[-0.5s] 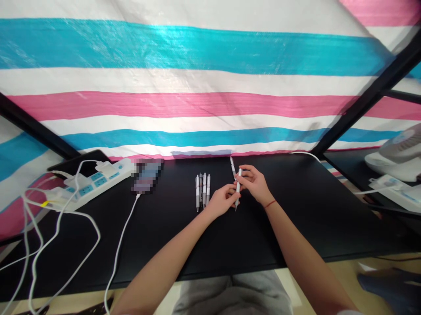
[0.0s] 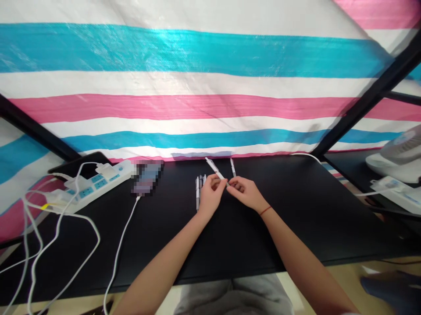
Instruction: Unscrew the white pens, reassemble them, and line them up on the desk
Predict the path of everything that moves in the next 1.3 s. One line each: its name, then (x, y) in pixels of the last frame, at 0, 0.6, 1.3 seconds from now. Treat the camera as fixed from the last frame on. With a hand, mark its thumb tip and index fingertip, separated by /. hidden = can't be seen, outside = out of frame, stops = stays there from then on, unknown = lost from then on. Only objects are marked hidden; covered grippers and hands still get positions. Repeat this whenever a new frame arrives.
white pen: (216, 171) (239, 170) (237, 170)
left hand: (226, 181)/(222, 178) (221, 181)/(222, 177) (210, 178)/(213, 175)
right hand: (230, 187)/(229, 187) (241, 178)/(245, 185) (237, 184)/(237, 175)

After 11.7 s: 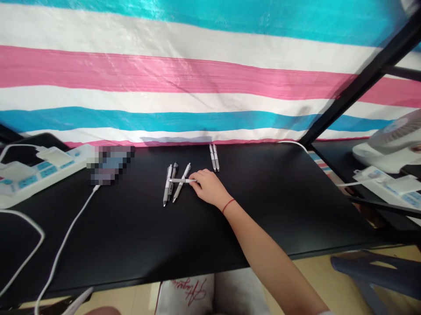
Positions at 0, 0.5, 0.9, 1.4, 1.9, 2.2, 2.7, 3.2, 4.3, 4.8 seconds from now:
white pen: (184, 180) (183, 181) (188, 167) (199, 163) (200, 162) (201, 163) (204, 163) (203, 161) (217, 150) (217, 156)
right hand: (192, 182)/(189, 182) (192, 182)/(190, 182) (196, 174)/(192, 169) (214, 161)/(213, 166) (214, 160)/(214, 158) (214, 161)/(217, 161) (220, 156)/(219, 161) (219, 157)/(219, 157) (234, 151)/(237, 150) (237, 150)/(239, 149)

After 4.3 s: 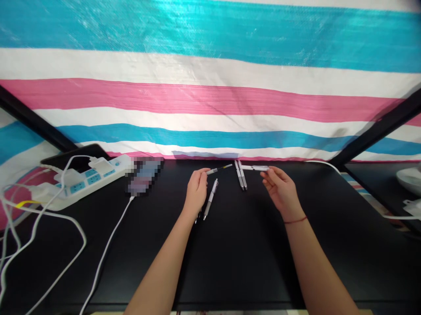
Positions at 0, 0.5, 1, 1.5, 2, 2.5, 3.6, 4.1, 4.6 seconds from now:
white pen: (250, 168) (250, 174) (243, 174) (238, 176) (235, 176) (234, 177) (235, 177) (238, 179) (247, 195)
left hand: (204, 173)/(210, 171) (211, 176)/(212, 171) (215, 177)/(215, 174) (218, 179)/(220, 177) (216, 178)/(218, 176) (215, 178)/(217, 175) (216, 179)/(218, 176) (222, 183)/(223, 180) (247, 204)/(246, 195)
right hand: (268, 170)/(269, 169) (272, 169)/(272, 168) (267, 170)/(267, 169) (260, 173)/(259, 171) (256, 174)/(255, 175) (255, 175)/(254, 177) (256, 174)/(253, 183) (257, 175)/(255, 176) (250, 182)/(252, 170)

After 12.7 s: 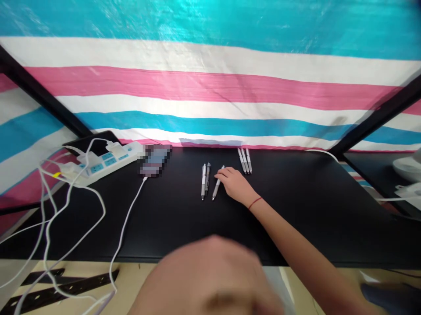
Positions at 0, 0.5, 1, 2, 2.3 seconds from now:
white pen: (218, 183) (230, 170) stops
left hand: (249, 285)/(261, 278) (224, 168)/(224, 172) (222, 167)/(223, 167) (219, 169)/(222, 166) (218, 168)/(221, 166)
right hand: (225, 181)/(215, 179) (238, 169)/(238, 169) (248, 169)/(246, 168) (251, 162)/(249, 164) (250, 162)/(249, 163)

